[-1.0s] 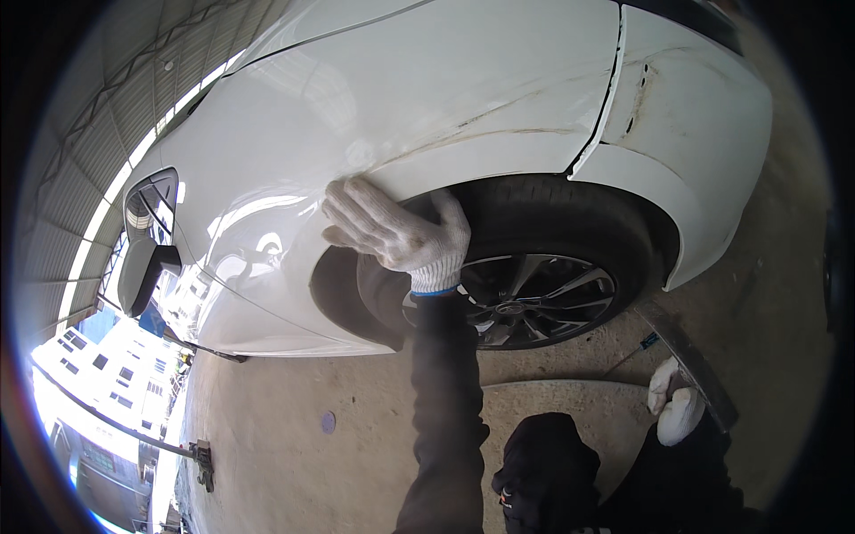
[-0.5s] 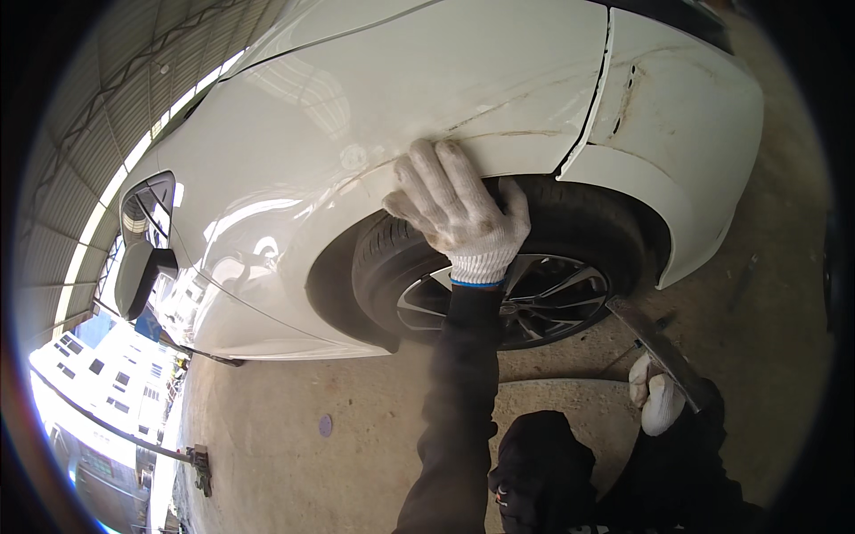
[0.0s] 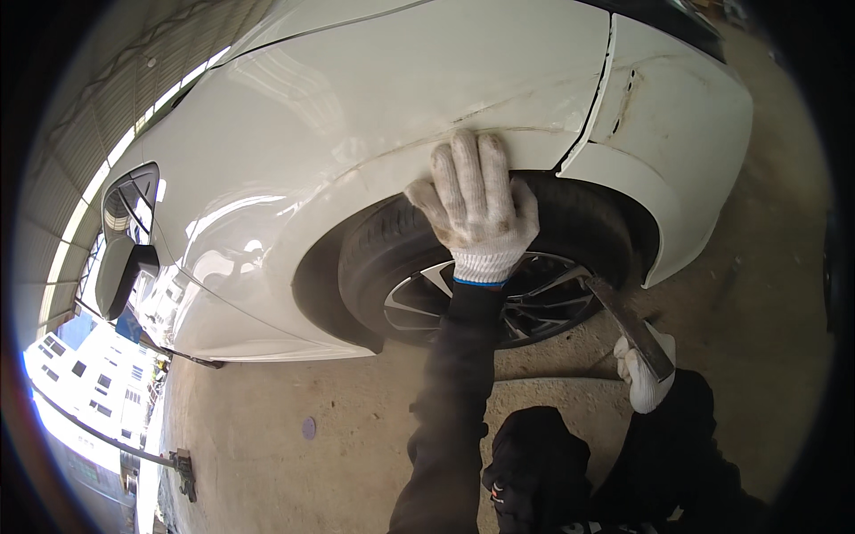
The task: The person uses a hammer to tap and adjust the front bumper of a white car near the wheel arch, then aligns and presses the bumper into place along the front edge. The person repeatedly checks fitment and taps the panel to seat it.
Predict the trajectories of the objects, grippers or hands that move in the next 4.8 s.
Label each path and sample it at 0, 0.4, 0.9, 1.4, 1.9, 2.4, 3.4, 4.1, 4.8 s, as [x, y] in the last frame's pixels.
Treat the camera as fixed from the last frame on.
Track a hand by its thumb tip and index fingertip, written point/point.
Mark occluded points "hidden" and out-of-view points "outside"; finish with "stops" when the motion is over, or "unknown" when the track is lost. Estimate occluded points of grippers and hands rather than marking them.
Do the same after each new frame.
metal body hammer: [632, 330] [548, 284] [479, 255] [475, 255] [455, 259] [452, 251] [490, 246] [509, 271] [645, 311]
left hand: [509, 191]/[473, 133] [442, 194]/[393, 149] [436, 190]/[380, 159] [439, 191]/[374, 165] [422, 189]/[368, 170] [411, 188]/[359, 172] [431, 195]/[367, 172] [408, 208]/[352, 178] [476, 183]/[413, 149]
right hand: [613, 339]/[618, 351] [538, 292]/[540, 288] [461, 273]/[477, 264] [441, 284]/[468, 265] [438, 275]/[459, 265] [427, 289]/[447, 271] [457, 275]/[478, 267] [471, 285]/[492, 271] [629, 332]/[607, 342]

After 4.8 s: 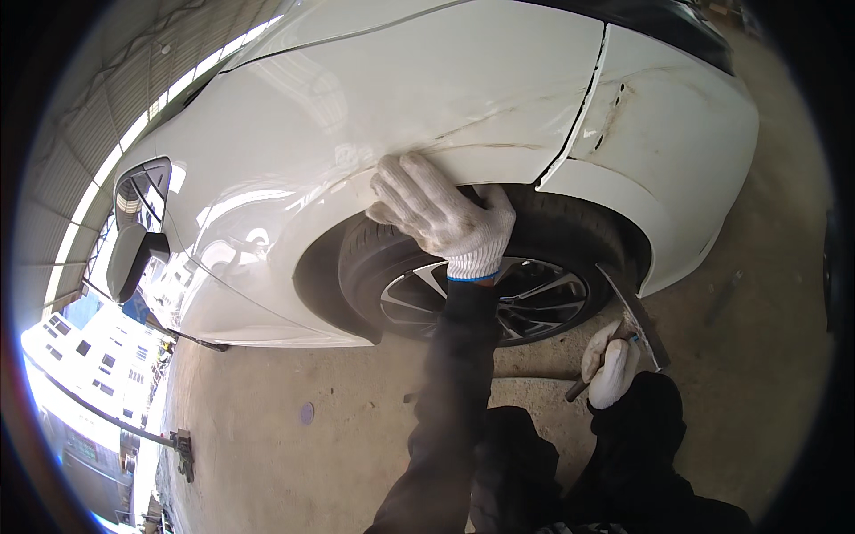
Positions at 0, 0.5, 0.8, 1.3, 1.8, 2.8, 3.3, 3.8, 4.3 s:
metal body hammer: [635, 320] [587, 321] [443, 275] [390, 295] [630, 328] hidden hidden hidden hidden
white front bumper: [671, 150] [671, 150] [671, 150] [671, 150] [671, 150] [698, 162] [660, 179] [650, 168] [654, 161]
left hand: [469, 186]/[405, 153] [445, 193]/[392, 152] [407, 190]/[351, 174] [396, 185]/[336, 188] [474, 235]/[446, 208] [709, 206]/[663, 172] [693, 195]/[647, 159] [611, 198]/[566, 134] [616, 167]/[591, 101]
right hand: [616, 341]/[595, 348] [577, 323]/[564, 334] [437, 289]/[469, 274] [414, 291]/[451, 275] [634, 340]/[653, 336] [737, 433]/[740, 433] [589, 148]/[559, 125] [594, 140]/[582, 117] [601, 129]/[595, 112]

